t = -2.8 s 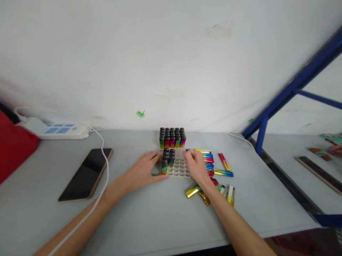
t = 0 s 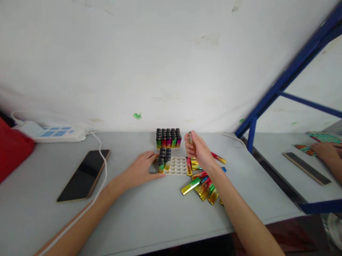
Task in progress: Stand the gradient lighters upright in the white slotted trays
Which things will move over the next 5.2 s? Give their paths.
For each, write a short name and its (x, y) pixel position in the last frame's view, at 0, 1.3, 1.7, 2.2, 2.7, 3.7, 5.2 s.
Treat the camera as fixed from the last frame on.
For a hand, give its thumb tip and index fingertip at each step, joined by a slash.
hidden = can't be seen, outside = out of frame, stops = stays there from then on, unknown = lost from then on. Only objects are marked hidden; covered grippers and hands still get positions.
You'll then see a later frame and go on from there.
silver-gold gradient lighter: (190, 139) (182, 154) (171, 165) (168, 166) (167, 168) stops
blue-gold gradient lighter: hidden hidden hidden (198, 156) (198, 158) (194, 147) (176, 154)
right hand: (188, 130)/(186, 141) (178, 144)/(177, 153) (168, 163)/(174, 168) (162, 170)/(177, 174) (199, 159)/(200, 159) (187, 143)/(193, 156) (172, 159)/(175, 161)

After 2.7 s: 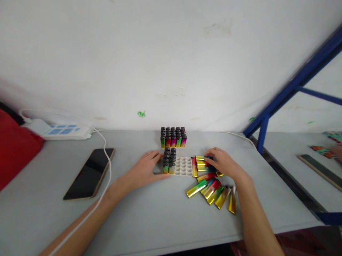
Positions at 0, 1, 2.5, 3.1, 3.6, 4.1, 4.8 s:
blue-gold gradient lighter: (204, 158) (200, 148) (181, 155) (178, 154) stops
red-gold gradient lighter: (203, 164) hidden hidden (203, 162) (198, 152) (195, 152) (191, 152)
right hand: (205, 159)/(205, 159) (193, 144)/(199, 157) (177, 158)/(179, 161) (201, 161)/(203, 161) (193, 148)/(196, 155) unknown

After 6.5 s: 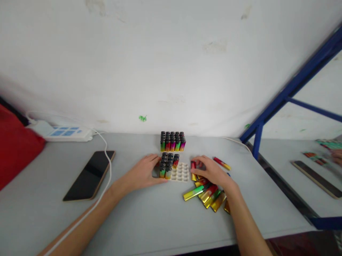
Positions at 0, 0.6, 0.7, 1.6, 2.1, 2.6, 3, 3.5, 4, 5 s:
red-gold gradient lighter: (193, 170) (194, 159) (193, 159) (191, 158) (177, 165) (175, 165) stops
blue-gold gradient lighter: (224, 175) (224, 175) (224, 175) (224, 175) (224, 175) (224, 175) (224, 175) (221, 179) (215, 155) (196, 156)
right hand: (190, 170)/(190, 163) (190, 153)/(190, 149) (189, 153)/(188, 155) (184, 156)/(188, 166) (176, 164)/(178, 170) (192, 156)/(190, 158) (217, 159)/(216, 157) (220, 179)/(215, 175) (205, 147)/(205, 153) (191, 146)/(194, 162)

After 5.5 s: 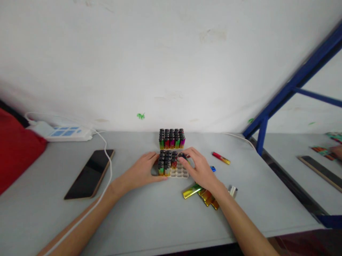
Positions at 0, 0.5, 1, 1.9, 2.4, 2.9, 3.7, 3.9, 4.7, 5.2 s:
blue-gold gradient lighter: (183, 156) (176, 165) (174, 166) (174, 166) (174, 166) (174, 166) (174, 166) (174, 166) (174, 166) hidden
silver-gold gradient lighter: (231, 198) (231, 198) (231, 198) (232, 195) (220, 167) (184, 150) (183, 151) (179, 159) (174, 169) (174, 168)
right hand: (181, 156)/(179, 158) (174, 167)/(178, 168) (204, 147)/(204, 158) (235, 198)/(232, 192) (221, 161)/(219, 162) (178, 147)/(183, 156) (179, 150)/(181, 158) (177, 159)/(183, 166) (172, 171)/(177, 174) (171, 171)/(179, 174)

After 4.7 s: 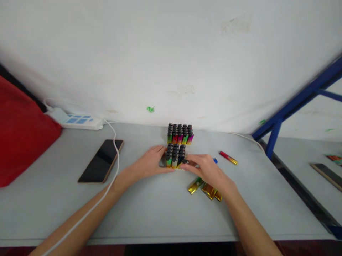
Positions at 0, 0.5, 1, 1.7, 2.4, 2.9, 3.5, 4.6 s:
red-gold gradient lighter: (210, 173) (210, 173) (210, 173) (204, 166) (215, 135) (199, 146) (197, 150) (190, 151)
right hand: (180, 166)/(184, 169) (178, 165)/(185, 169) (205, 150)/(204, 155) (208, 166)/(207, 165) (221, 124)/(217, 131) (196, 138)/(194, 149) (193, 138)/(195, 157) (191, 151)/(190, 148)

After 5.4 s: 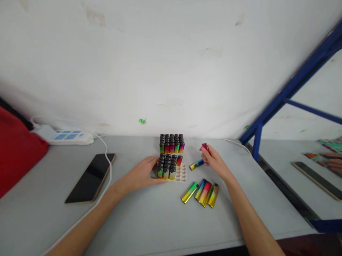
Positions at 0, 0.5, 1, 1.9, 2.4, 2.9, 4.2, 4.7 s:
red-gold gradient lighter: (207, 158) (200, 155) (196, 154) (185, 162) (179, 163) stops
blue-gold gradient lighter: (197, 164) (197, 164) (197, 164) (197, 164) (197, 164) (197, 164) (202, 157) hidden

